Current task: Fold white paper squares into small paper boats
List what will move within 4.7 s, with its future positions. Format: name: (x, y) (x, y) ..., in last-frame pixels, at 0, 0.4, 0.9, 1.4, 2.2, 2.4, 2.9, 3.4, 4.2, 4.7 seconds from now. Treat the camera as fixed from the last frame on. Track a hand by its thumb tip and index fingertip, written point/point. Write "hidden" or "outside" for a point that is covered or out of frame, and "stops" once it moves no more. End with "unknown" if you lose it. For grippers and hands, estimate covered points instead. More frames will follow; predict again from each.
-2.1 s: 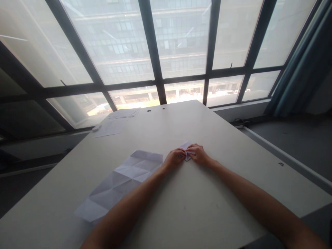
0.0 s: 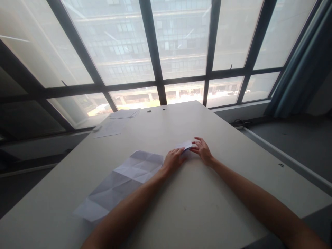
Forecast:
small folded white paper boat: (187, 147) (184, 144) (187, 150) (184, 153) (183, 151) (185, 151) (185, 152) (186, 151) (186, 155) (186, 153)
left hand: (186, 157)/(187, 149) (178, 145)/(180, 146) (184, 156)/(184, 147) (183, 153)/(183, 154) (178, 147)/(178, 150) (180, 149)/(180, 152) (184, 155)/(185, 156) (186, 159)/(188, 155) (182, 153)/(186, 152) (179, 152)/(183, 145)
right hand: (196, 142)/(194, 138) (191, 145)/(194, 137) (191, 151)/(193, 139) (190, 155)/(186, 157) (188, 155)/(182, 157) (190, 157)/(181, 157) (190, 153)/(186, 153) (188, 156)/(184, 153) (190, 152)/(189, 155) (191, 152)/(189, 146)

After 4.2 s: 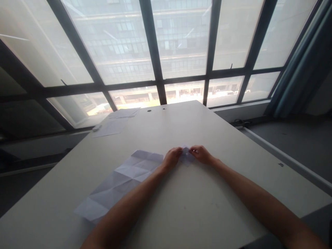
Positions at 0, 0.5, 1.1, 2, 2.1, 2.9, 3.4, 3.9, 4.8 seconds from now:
small folded white paper boat: (186, 154) (186, 153) (188, 157) (187, 154) (187, 153) (184, 150) (185, 142) (184, 147) (183, 150)
left hand: (183, 152)/(186, 152) (179, 151)/(183, 145) (187, 158)/(189, 149) (188, 158)/(187, 150) (187, 157)/(187, 153) (178, 144)/(179, 147) (178, 144)/(174, 146) (187, 152)/(184, 151) (185, 149)/(187, 148)
right hand: (190, 151)/(189, 154) (191, 151)/(189, 146) (188, 154)/(184, 148) (188, 158)/(185, 151) (188, 156)/(186, 152) (190, 147)/(190, 153) (193, 146)/(191, 147) (186, 155)/(186, 155) (187, 151)/(185, 147)

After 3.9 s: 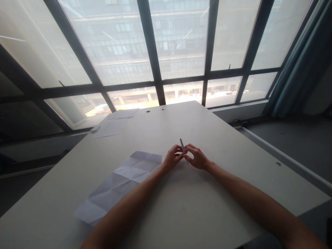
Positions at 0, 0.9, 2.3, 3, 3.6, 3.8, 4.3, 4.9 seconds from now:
small folded white paper boat: (183, 147) (182, 150) (185, 156) (184, 150) (181, 144) stops
left hand: (186, 153)/(183, 152) (184, 149)/(186, 148) (187, 152)/(184, 157) (179, 146)/(182, 149) (169, 141)/(173, 141) (176, 145)/(175, 140) (182, 148)/(182, 146) (173, 142)/(173, 141)
right hand: (185, 155)/(185, 155) (186, 151)/(184, 147) (185, 150)/(187, 154) (191, 144)/(189, 148) (191, 144)/(193, 141) (188, 146)/(190, 145) (185, 147)/(186, 149) (185, 147)/(184, 152)

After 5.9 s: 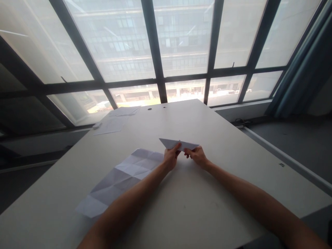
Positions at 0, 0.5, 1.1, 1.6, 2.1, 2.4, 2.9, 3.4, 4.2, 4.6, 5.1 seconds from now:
small folded white paper boat: (179, 145) (185, 141) (177, 147) (185, 152) (184, 149) (184, 148) (183, 147) (184, 149) (185, 148) (197, 131) (199, 124)
left hand: (180, 144)/(179, 143) (174, 140)/(176, 139) (178, 147)/(180, 146) (185, 149)/(184, 153) (182, 147)/(182, 147) (182, 148)/(183, 147) (182, 147)/(183, 146) (183, 148)/(184, 148) (183, 146)/(186, 148) (178, 144)/(181, 144) (178, 144)/(182, 145)
right hand: (183, 149)/(184, 153) (189, 146)/(191, 153) (189, 148)/(185, 145) (188, 149)/(188, 153) (188, 148)/(191, 153) (189, 148)/(192, 153) (190, 144)/(192, 146) (186, 149)/(187, 151) (188, 148)/(189, 151) (199, 131)/(200, 132) (201, 122)/(202, 122)

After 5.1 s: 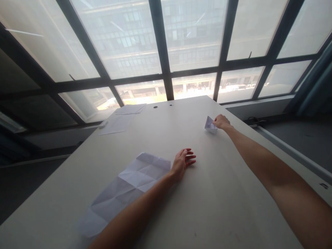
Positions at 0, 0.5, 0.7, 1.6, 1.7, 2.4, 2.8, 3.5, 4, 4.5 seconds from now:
creased white paper sheet: (130, 185) (130, 185) (130, 185) (134, 200) (135, 200) (159, 185) (194, 182) (198, 178) (197, 170) (195, 162)
left hand: (187, 150)/(191, 151) (191, 151)/(195, 155) (192, 148)/(192, 158) (150, 161)/(153, 166) (149, 162)/(153, 166) (146, 158)/(151, 155) (172, 178)/(175, 164) (192, 185)/(194, 159) (184, 165)/(186, 165) (177, 152)/(177, 151)
right hand: (213, 123)/(214, 123) (217, 114)/(217, 118) (207, 121)/(206, 125) (164, 163)/(163, 159) (165, 162)/(163, 161) (176, 150)/(177, 150) (201, 150)/(202, 149) (203, 182)/(197, 162) (209, 164)/(208, 165) (212, 157)/(212, 146)

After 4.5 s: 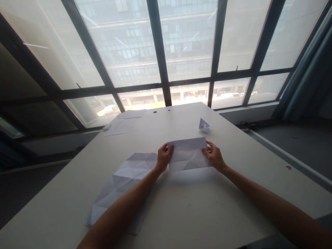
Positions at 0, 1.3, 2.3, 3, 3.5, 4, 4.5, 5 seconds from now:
creased white paper sheet: (188, 154) (190, 162) (190, 162) (192, 164) (190, 164) (190, 159) (191, 155) (194, 152)
left hand: (174, 145)/(174, 145) (188, 164)/(188, 152) (185, 162)/(185, 152) (188, 168)/(189, 154) (184, 162)/(185, 152) (183, 161)/(184, 153) (179, 153)/(182, 154) (176, 147)/(175, 143)
right hand: (202, 149)/(203, 141) (187, 164)/(184, 152) (194, 158)/(194, 152) (195, 167)/(191, 152) (191, 168)/(191, 155) (187, 179)/(185, 162) (191, 169)/(190, 172) (209, 140)/(208, 141)

